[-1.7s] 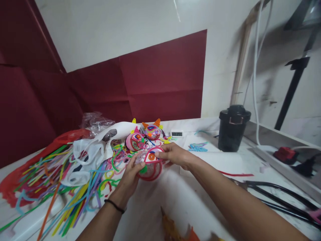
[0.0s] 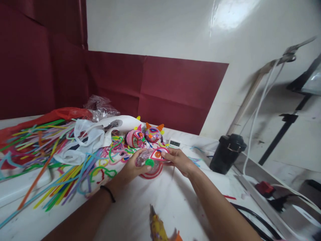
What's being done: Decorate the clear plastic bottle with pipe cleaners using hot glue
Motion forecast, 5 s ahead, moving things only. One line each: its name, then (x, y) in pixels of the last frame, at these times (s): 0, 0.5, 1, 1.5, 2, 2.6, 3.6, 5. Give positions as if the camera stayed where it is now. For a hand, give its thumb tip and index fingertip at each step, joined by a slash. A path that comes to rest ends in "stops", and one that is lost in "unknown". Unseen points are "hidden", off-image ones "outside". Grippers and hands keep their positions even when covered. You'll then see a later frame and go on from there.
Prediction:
left hand: (151, 166)/(147, 150) (151, 167)/(147, 150) (152, 167)/(147, 150) (152, 165)/(146, 148) (152, 164)/(145, 148) (154, 167)/(146, 148) (151, 161)/(148, 151) (150, 162)/(148, 157)
right hand: (160, 153)/(160, 156) (161, 154)/(161, 158) (161, 156)/(163, 159) (161, 156)/(165, 159) (162, 156)/(170, 159) (163, 155)/(169, 158) (167, 157)/(172, 159) (166, 160)/(176, 161)

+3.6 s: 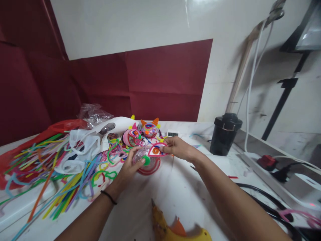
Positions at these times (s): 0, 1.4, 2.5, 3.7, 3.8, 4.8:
left hand: (144, 157)/(142, 148) (144, 158)/(142, 154) (144, 158)/(143, 155) (146, 159)/(142, 151) (146, 159)/(141, 151) (143, 157)/(135, 145)

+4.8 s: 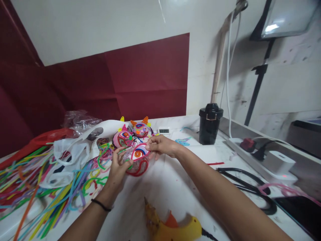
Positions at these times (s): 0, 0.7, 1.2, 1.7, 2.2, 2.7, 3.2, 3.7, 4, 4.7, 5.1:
left hand: (132, 159)/(124, 148) (132, 159)/(127, 148) (132, 161)/(128, 150) (131, 161)/(127, 149) (132, 159)/(127, 151) (133, 162)/(131, 153) (135, 164)/(134, 158) stops
right hand: (142, 150)/(148, 148) (143, 152)/(149, 150) (140, 155)/(147, 153) (141, 150)/(148, 150) (137, 155)/(144, 151) (140, 156)/(148, 150) (140, 156)/(147, 150) (140, 155)/(147, 148) (140, 154)/(146, 148) (143, 155)/(146, 149) (148, 158)/(147, 153)

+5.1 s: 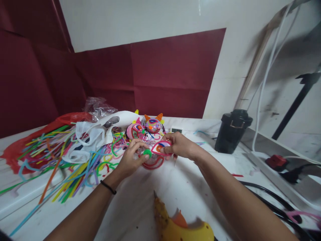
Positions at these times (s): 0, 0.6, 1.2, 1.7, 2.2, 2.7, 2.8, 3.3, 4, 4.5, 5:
right hand: (162, 153)/(162, 147) (160, 154)/(162, 148) (156, 155)/(163, 149) (156, 156)/(163, 149) stops

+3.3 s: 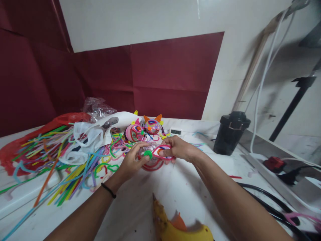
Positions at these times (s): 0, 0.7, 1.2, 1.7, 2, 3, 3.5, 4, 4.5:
left hand: (149, 156)/(150, 146) (149, 156)/(149, 146) (150, 156)/(149, 146) (150, 155)/(149, 146) (149, 153)/(149, 147) (150, 154)/(148, 143) (149, 152)/(145, 142) (148, 150)/(142, 140) (145, 148)/(141, 140)
right hand: (154, 158)/(162, 151) (154, 157)/(160, 151) (154, 158)/(161, 152) (153, 158)/(161, 152) (154, 159)/(162, 152) (155, 159)/(161, 152) (162, 158)/(164, 150) (156, 152)/(162, 147) (151, 151)/(161, 148)

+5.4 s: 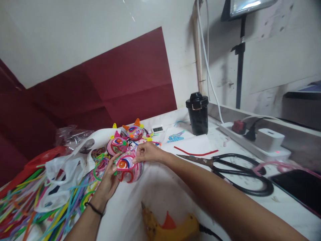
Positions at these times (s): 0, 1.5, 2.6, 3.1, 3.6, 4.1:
clear plastic bottle decorated with a pipe cleaner face: (128, 167) (129, 167) (135, 165) stops
left hand: (119, 164)/(120, 153) (122, 165)/(123, 157) (130, 168)/(131, 156) (129, 165)/(133, 159) (129, 166)/(133, 161) (129, 166)/(133, 162)
right hand: (131, 167)/(140, 158) (133, 164)/(132, 156) (143, 160)/(139, 155) (142, 162)/(138, 157) stops

